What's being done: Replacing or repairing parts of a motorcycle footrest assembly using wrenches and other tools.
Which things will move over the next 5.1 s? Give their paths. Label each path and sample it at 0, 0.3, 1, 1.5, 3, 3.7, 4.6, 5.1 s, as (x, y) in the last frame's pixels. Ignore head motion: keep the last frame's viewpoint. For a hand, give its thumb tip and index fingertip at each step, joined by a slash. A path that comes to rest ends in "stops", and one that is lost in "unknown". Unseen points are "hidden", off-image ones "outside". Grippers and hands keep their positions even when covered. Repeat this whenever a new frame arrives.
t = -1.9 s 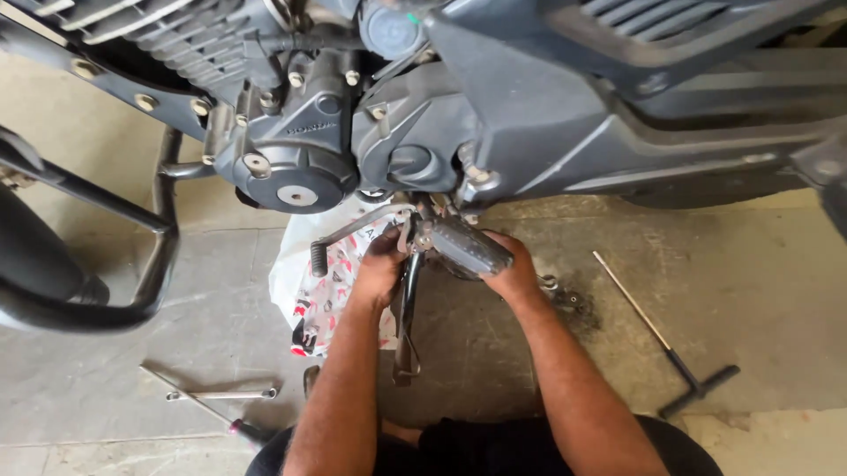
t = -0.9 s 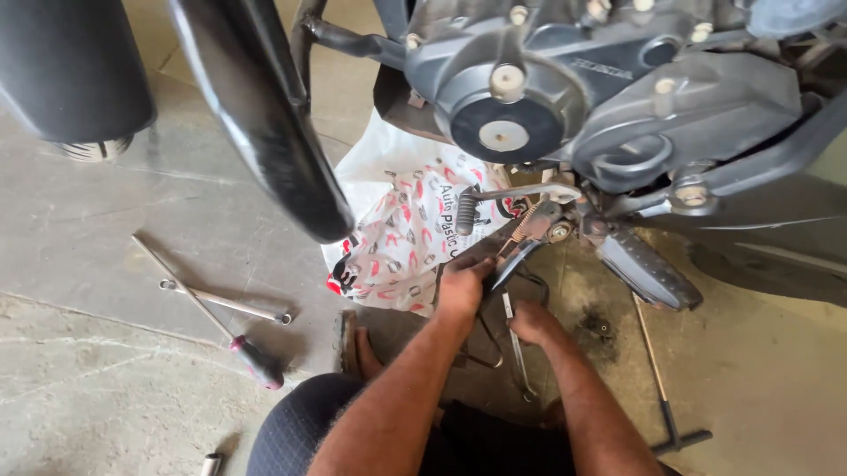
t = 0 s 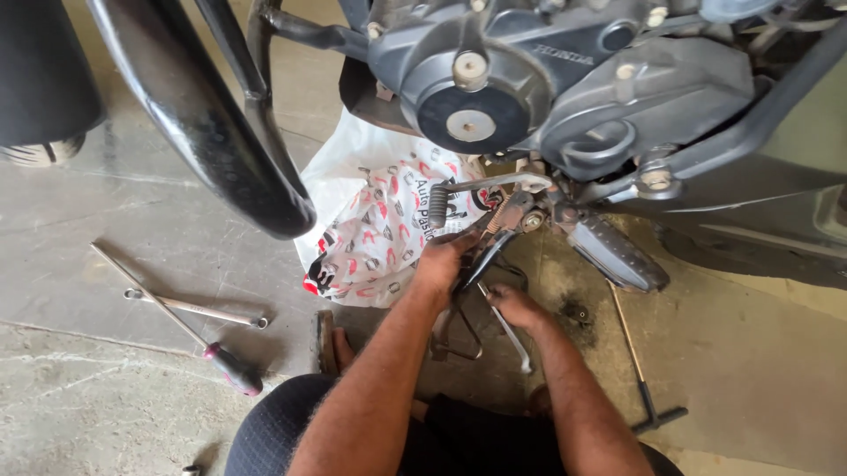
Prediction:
silver offset ring wrench: (507, 328) (486, 287) (465, 272) (430, 274) (507, 237) (533, 243) (537, 259) (491, 289)
left hand: (474, 236)/(480, 237) (472, 239)/(469, 240) (453, 242)/(448, 238) (492, 209)/(501, 196) (451, 254)/(449, 229) (463, 224)/(466, 206) (472, 216)/(474, 210) (421, 222)/(409, 207)
right hand: (486, 296)/(488, 292) (492, 294)/(492, 299) (501, 280)/(492, 273) (486, 296)/(476, 295) (516, 260)/(531, 239) (533, 259)/(539, 253) (535, 276)/(542, 276) (486, 302)/(499, 308)

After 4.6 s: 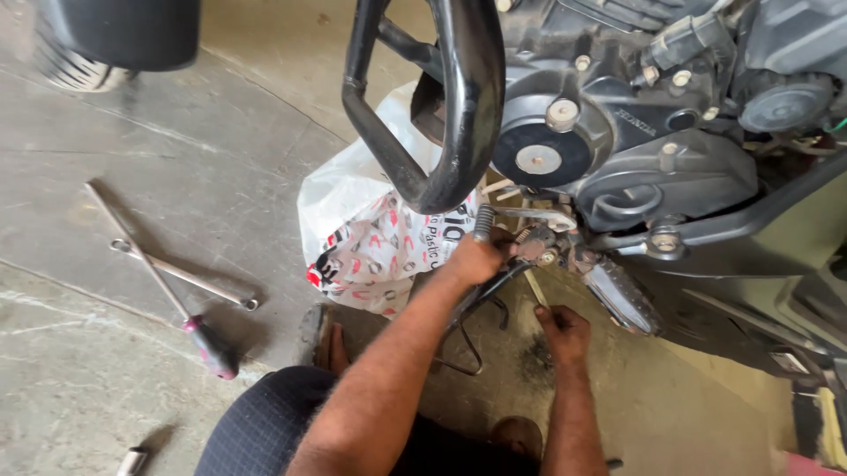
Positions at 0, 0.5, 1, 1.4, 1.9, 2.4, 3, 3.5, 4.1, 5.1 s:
silver offset ring wrench: (540, 296) (485, 317) (442, 315) (495, 348) stops
long screwdriver with black and pink handle: (161, 282) (161, 282) (170, 260) (117, 332) (592, 416) (602, 343) (555, 309) (561, 311) (579, 309) (570, 325)
left hand: (513, 242)/(512, 237) (464, 237)/(452, 221) (216, 305)/(190, 285) (193, 350)/(186, 344) (554, 417)/(556, 389) (520, 245)/(528, 233) (534, 230)/(535, 229) (542, 235)/(545, 231) (546, 237)/(553, 230) (540, 238)/(542, 231)
right hand: (541, 310)/(545, 312) (483, 326)/(493, 335) (464, 342)/(471, 332) (558, 408)/(540, 397) (588, 437)/(581, 388) (606, 376)/(601, 360) (564, 356)/(561, 335) (562, 352)/(563, 342) (581, 344)/(586, 334) (579, 361)/(565, 371)

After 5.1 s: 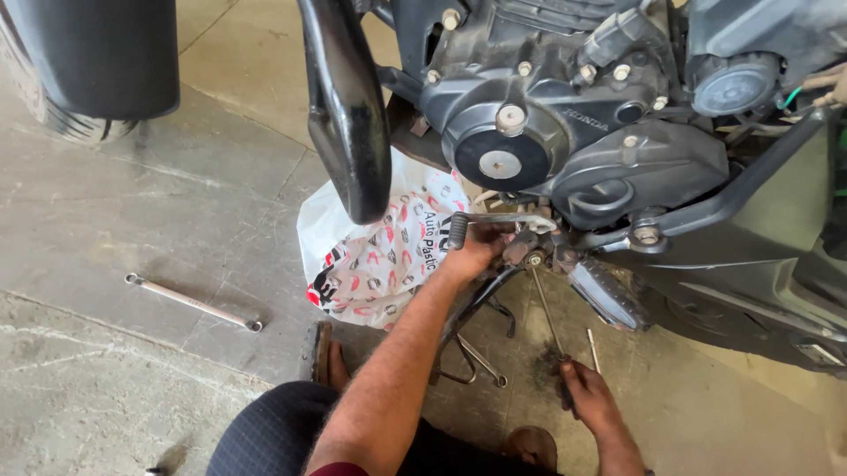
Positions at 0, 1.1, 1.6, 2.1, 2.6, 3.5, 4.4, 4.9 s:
long screwdriver with black and pink handle: (551, 325) (529, 327) (511, 334) (507, 340) (543, 327) hidden (525, 343) (553, 333)
left hand: (511, 239)/(515, 232) (526, 252)/(525, 235) (524, 244)/(526, 231) (520, 245)/(521, 233) (473, 208)/(464, 207) (531, 237)/(522, 228) (428, 206)/(427, 209) (493, 262)/(494, 264)
right hand: (565, 363)/(554, 374) (516, 362)/(522, 360) (490, 367)/(488, 369) (501, 370)/(484, 377) (565, 377)/(547, 398) (476, 343)/(468, 351) (522, 392)/(526, 405) (565, 375)/(578, 373)

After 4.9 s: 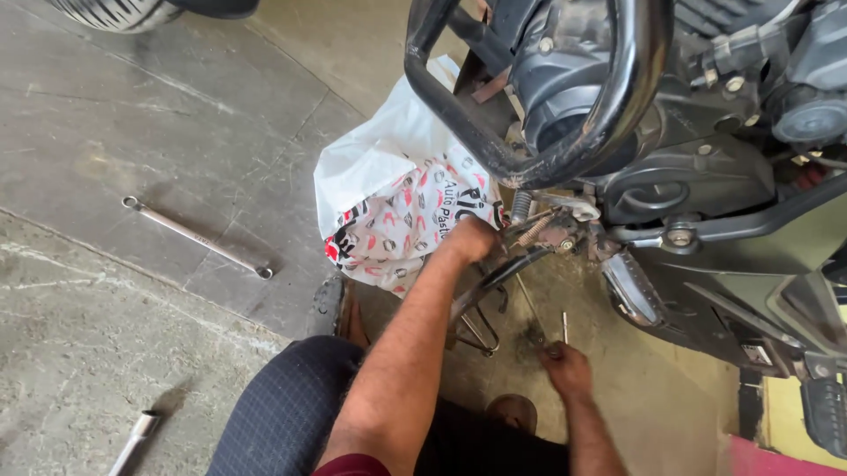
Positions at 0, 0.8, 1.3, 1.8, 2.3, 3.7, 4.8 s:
long screwdriver with black and pink handle: (532, 311) (543, 322) (597, 380) (552, 386) (528, 305) (595, 279) (606, 301)
black metal side stand: (490, 283) (490, 283) (512, 274) (577, 271) stops
left hand: (495, 236)/(493, 237) (480, 223)/(462, 238) (509, 305)/(493, 304) (473, 238)/(474, 234) (530, 201)/(535, 193) (577, 209)/(573, 189) (546, 215)/(545, 221)
right hand: (538, 350)/(547, 349) (557, 366)/(572, 378) (587, 416)/(602, 442) (575, 438)/(588, 452) (514, 342)/(513, 352) (580, 295)/(585, 307) (582, 337)/(595, 356)

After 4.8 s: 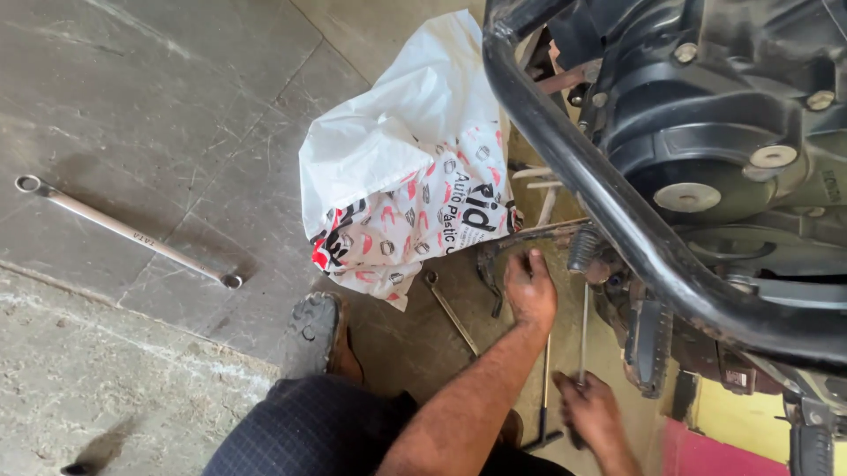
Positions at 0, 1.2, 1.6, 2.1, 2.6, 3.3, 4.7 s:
silver offset ring wrench: (457, 321) (457, 321) (457, 321) (457, 321) (457, 321) (457, 321) (483, 290)
long screwdriver with black and pink handle: (584, 344) (516, 309) (518, 268) (495, 294) (462, 331) hidden (592, 370)
left hand: (536, 253)/(532, 255) (457, 133)/(451, 132) (503, 119)/(498, 113) (507, 104)/(511, 88) (470, 144)/(464, 138) (503, 232)/(507, 214) (497, 262)/(507, 229)
right hand: (557, 381)/(568, 401) (456, 432)/(452, 419) (397, 448)/(395, 435) (373, 388)/(371, 379) (417, 352)/(409, 343) (510, 385)/(506, 387) (435, 282)/(428, 279)

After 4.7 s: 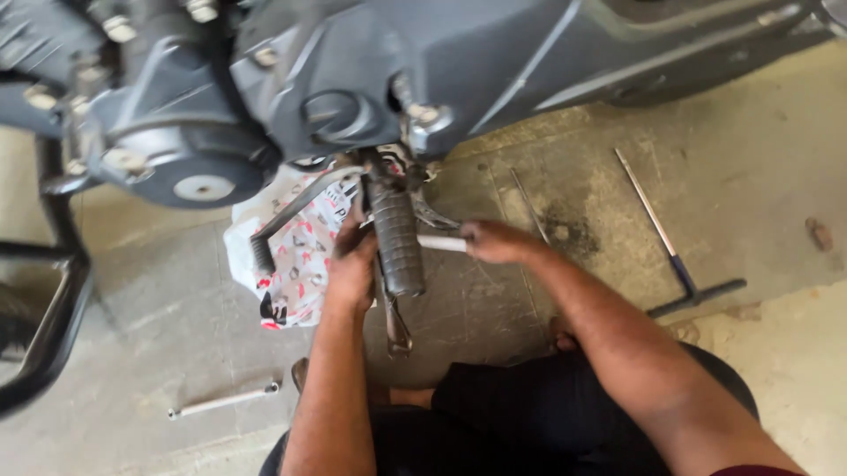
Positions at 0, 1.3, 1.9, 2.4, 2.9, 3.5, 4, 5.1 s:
silver offset ring wrench: (447, 243) (420, 222) (429, 217) (438, 203) (448, 187) (440, 202) (418, 218) (461, 310)
left hand: (386, 234)/(379, 197) (372, 235)/(366, 211) (375, 234)/(368, 212) (385, 233)/(373, 198) (376, 233)/(364, 197) (381, 238)/(368, 201) (380, 237)/(370, 205) (405, 261)/(375, 215)
right hand: (465, 248)/(464, 247) (407, 229)/(403, 232) (425, 221)/(412, 218) (394, 266)/(391, 231) (442, 188)/(435, 186) (433, 204)/(427, 202) (411, 236)/(402, 223) (411, 207)/(404, 218)

